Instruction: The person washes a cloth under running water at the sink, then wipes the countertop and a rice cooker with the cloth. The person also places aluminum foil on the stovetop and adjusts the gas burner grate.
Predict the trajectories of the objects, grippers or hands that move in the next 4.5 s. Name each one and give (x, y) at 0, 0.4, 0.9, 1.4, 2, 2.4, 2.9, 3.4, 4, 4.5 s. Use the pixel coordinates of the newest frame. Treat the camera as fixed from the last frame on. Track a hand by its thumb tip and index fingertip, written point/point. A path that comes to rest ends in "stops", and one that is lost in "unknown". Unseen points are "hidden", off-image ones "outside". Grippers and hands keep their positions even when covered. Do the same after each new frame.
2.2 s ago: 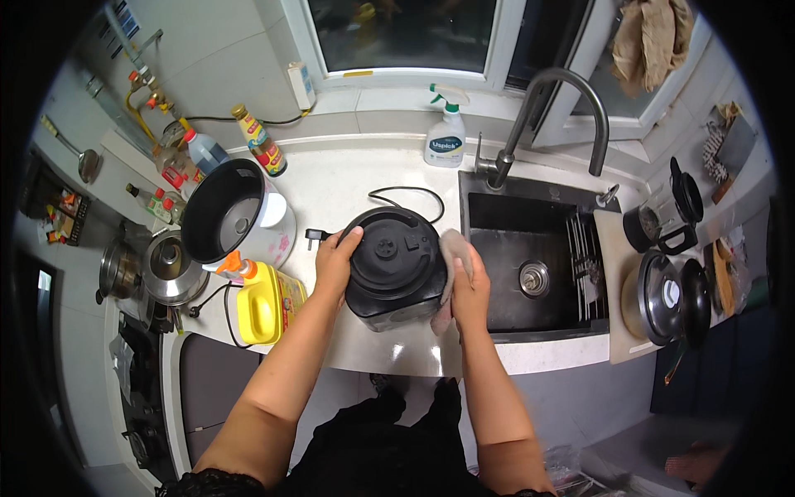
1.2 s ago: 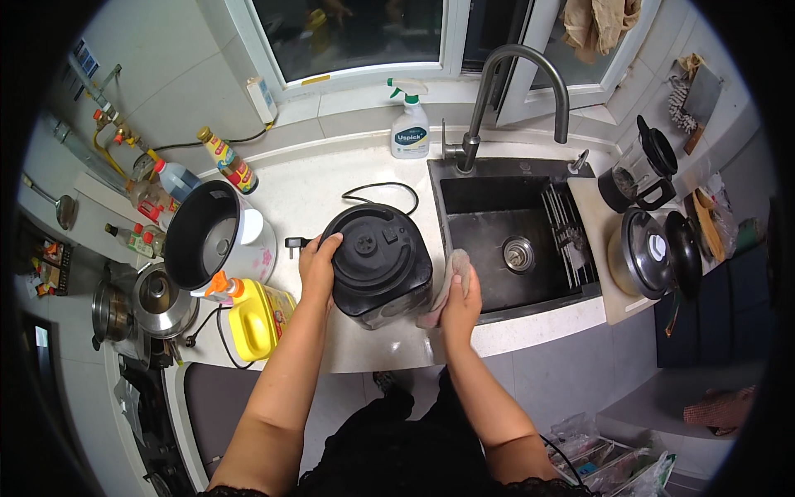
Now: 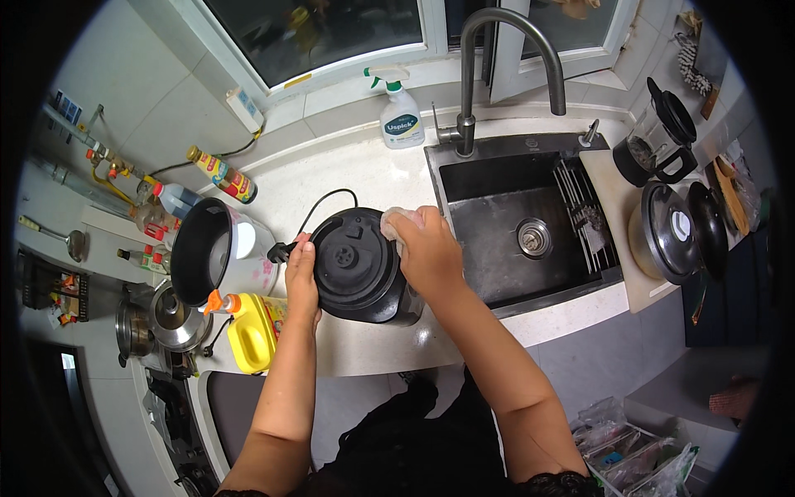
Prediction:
pinkish-grey cloth: (396, 225) (394, 271) (425, 291) (441, 230) (421, 274) (421, 260) (430, 251) (433, 332) (406, 299) (404, 259)
left hand: (304, 243)/(310, 232) (303, 246)/(309, 236) (300, 246)/(309, 238) (295, 247)/(307, 240) (292, 248)/(304, 242) (295, 245)/(307, 239) (295, 246)/(307, 239) (294, 249)/(305, 242) (300, 242)/(308, 236) (308, 272)/(309, 268)
right hand: (409, 244)/(392, 229) (405, 281)/(390, 270) (435, 281)/(435, 260) (430, 220)/(428, 204) (423, 266)/(429, 245) (426, 249)/(430, 232) (424, 232)/(424, 217) (436, 335)/(434, 310) (420, 317)/(420, 291) (409, 284)/(413, 254)

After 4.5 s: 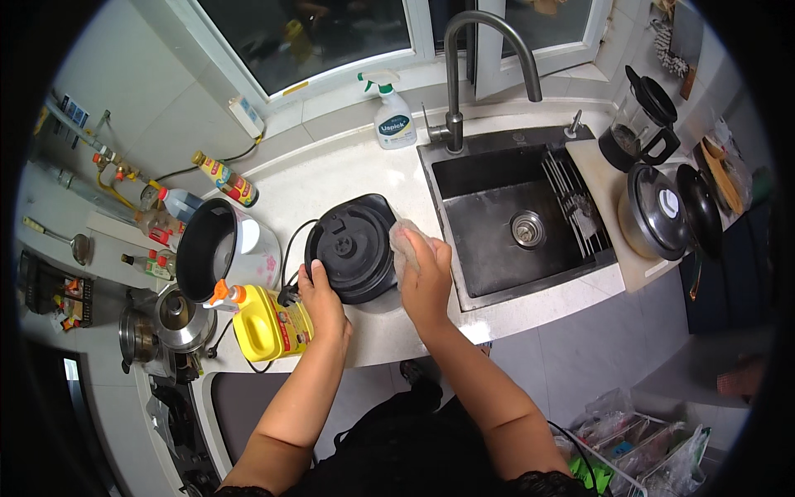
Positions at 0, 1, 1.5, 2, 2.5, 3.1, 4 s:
black blender base: (355, 251) (367, 239) (359, 241) (366, 239) stops
pinkish-grey cloth: (402, 242) (416, 281) (412, 263) (426, 268) (411, 291) (407, 264) (419, 245)
left hand: (311, 260)/(311, 259) (312, 235)/(316, 238) (310, 238)/(315, 239) (313, 237)/(321, 238) (327, 236)/(321, 240) (324, 238)/(318, 242) (307, 218)/(323, 229)
right hand: (408, 267)/(411, 236) (422, 266)/(438, 250) (418, 257)/(433, 234) (433, 250)/(440, 231) (418, 281)/(434, 262) (413, 274)/(427, 245) (421, 261)/(424, 229)

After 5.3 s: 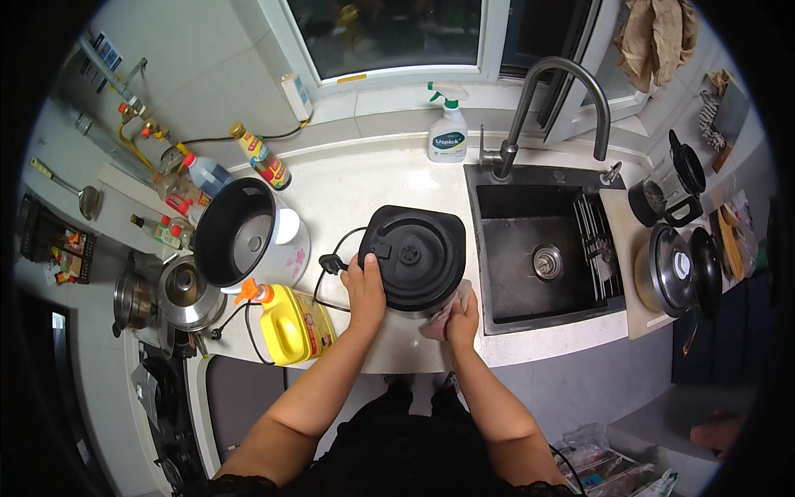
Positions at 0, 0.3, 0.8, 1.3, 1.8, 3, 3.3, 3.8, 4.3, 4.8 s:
pinkish-grey cloth: (447, 313) (437, 318) (437, 318) (429, 306) (459, 276) (404, 312) (407, 317) (438, 304) (445, 290) (423, 303)
left hand: (367, 255)/(356, 252) (364, 256)/(352, 255) (355, 255)/(354, 252) (350, 255)/(355, 252) (353, 253)/(356, 251) (376, 249)/(365, 246) (383, 250)/(371, 249) (381, 249)/(369, 249) stops
right hand: (457, 296)/(467, 279) (454, 301)/(465, 282) (446, 310)/(460, 288) (423, 323)/(415, 306) (465, 286)/(473, 254) (395, 312)/(440, 307) (397, 311)/(442, 311) (426, 307)/(462, 287) (434, 312)/(448, 282) (433, 324)/(420, 303)

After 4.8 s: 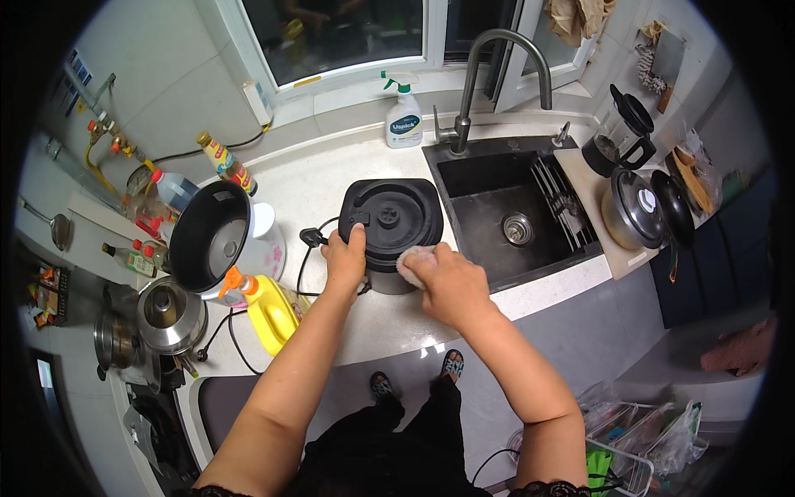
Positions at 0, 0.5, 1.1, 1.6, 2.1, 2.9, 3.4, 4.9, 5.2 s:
pinkish-grey cloth: (414, 262) (399, 273) (430, 285) (439, 263) (434, 206) (439, 257) (447, 237) (443, 234) (435, 285)
left hand: (357, 224)/(347, 230) (362, 225)/(347, 232) (359, 229)/(345, 233) (353, 230)/(344, 234) (350, 232)/(348, 235) (352, 233)/(342, 234) (356, 230)/(345, 233) (343, 236)/(343, 236) (349, 233)/(345, 235)
right hand: (427, 283)/(411, 263) (414, 293)/(396, 269) (432, 288)/(449, 253) (448, 250)/(452, 233) (442, 210)/(436, 193) (442, 234)/(441, 223) (445, 225)/(446, 213) (451, 221)/(448, 211) (444, 258)/(444, 248)

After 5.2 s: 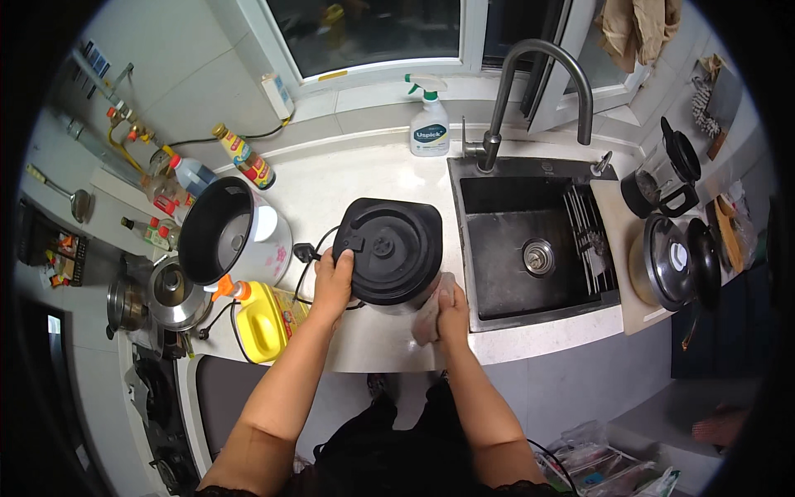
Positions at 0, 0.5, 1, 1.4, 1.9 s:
pinkish-grey cloth: (432, 311) (432, 317) (386, 312) (373, 317) (473, 236)
left hand: (346, 251)/(346, 248) (341, 280)/(338, 270) (363, 327)/(356, 304) (365, 352)/(353, 323) (377, 268)/(344, 264)
right hand: (445, 285)/(449, 273) (433, 310)/(453, 294) (393, 328)/(382, 310) (385, 330)/(370, 310) (471, 239)/(481, 220)

